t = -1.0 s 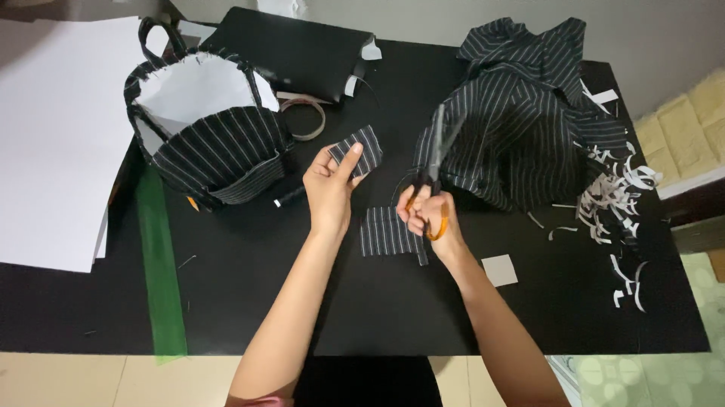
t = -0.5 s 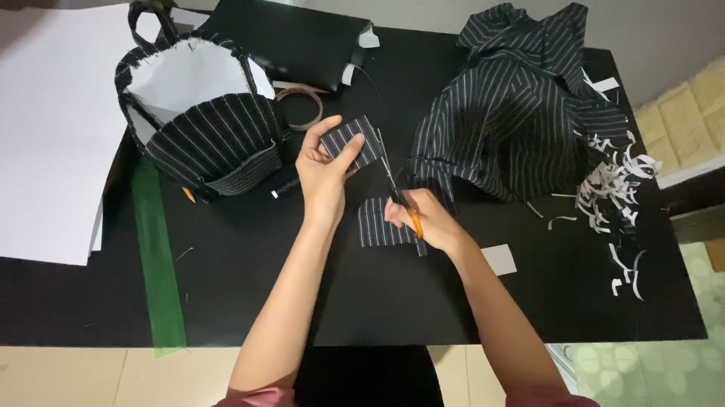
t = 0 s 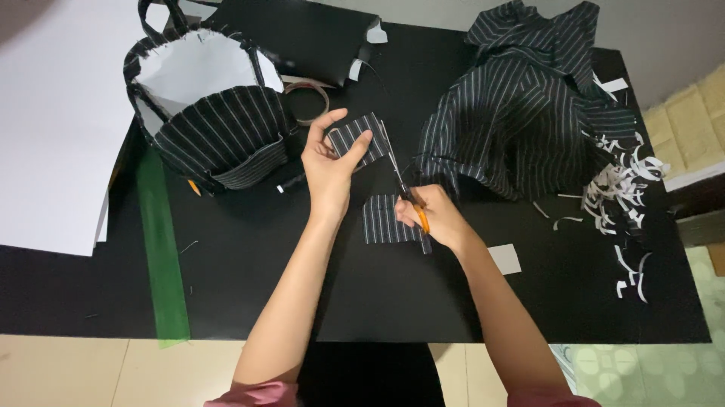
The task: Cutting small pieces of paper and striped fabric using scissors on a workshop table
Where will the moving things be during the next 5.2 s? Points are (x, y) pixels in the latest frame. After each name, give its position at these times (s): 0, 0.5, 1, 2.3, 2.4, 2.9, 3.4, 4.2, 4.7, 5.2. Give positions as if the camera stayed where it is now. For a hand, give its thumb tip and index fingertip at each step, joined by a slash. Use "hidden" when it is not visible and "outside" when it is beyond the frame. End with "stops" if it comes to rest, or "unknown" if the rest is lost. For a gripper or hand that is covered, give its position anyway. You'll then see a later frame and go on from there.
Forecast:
orange-handled scissors: (404, 190) (403, 188) (404, 189) (403, 185) (404, 184) (408, 181) (421, 175) (332, 269) stops
small striped fabric piece: (359, 140) (356, 138) (355, 136) (369, 145) (370, 145) (375, 152) (357, 138) (285, 201) (286, 203) (292, 204)
left hand: (366, 135)/(342, 114) (363, 133)/(338, 112) (364, 133)/(340, 111) (377, 142)/(357, 118) (378, 142)/(357, 117) (388, 147)/(367, 119) (365, 135)/(342, 109) (267, 195)/(268, 195) (268, 195)/(269, 195) (276, 198)/(275, 198)
right hand: (391, 203)/(403, 224) (390, 206)/(407, 228) (393, 209)/(407, 228) (394, 202)/(411, 225) (394, 201)/(408, 224) (395, 195)/(411, 224) (404, 201)/(419, 219) (365, 264)/(365, 258) (388, 241)/(398, 217) (465, 149)/(481, 110)

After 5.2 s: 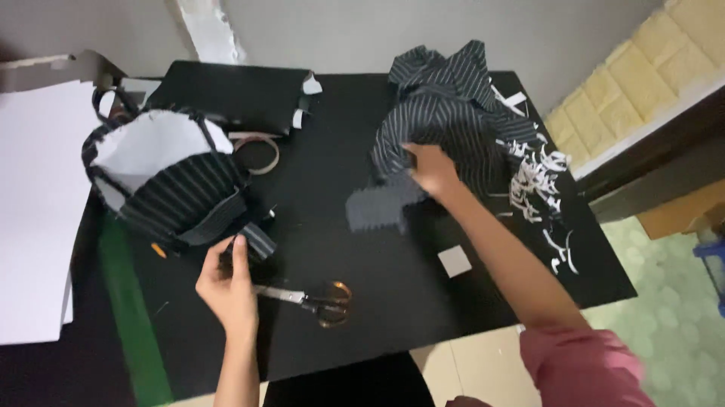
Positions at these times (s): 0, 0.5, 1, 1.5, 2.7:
small striped fabric piece: (255, 242) (254, 231) (258, 235) (359, 223) (363, 228)
large black pinstriped garment: (444, 130) (455, 94) (457, 115) stops
left hand: (240, 239)/(239, 239) (236, 236)/(236, 232) (239, 236)/(243, 227) (266, 242)/(270, 230) (313, 345)/(303, 319)
right hand: (403, 168)/(410, 134) (443, 69)/(444, 45) (315, 188)/(315, 181) (375, 224)/(373, 219) (280, 262)/(286, 257)

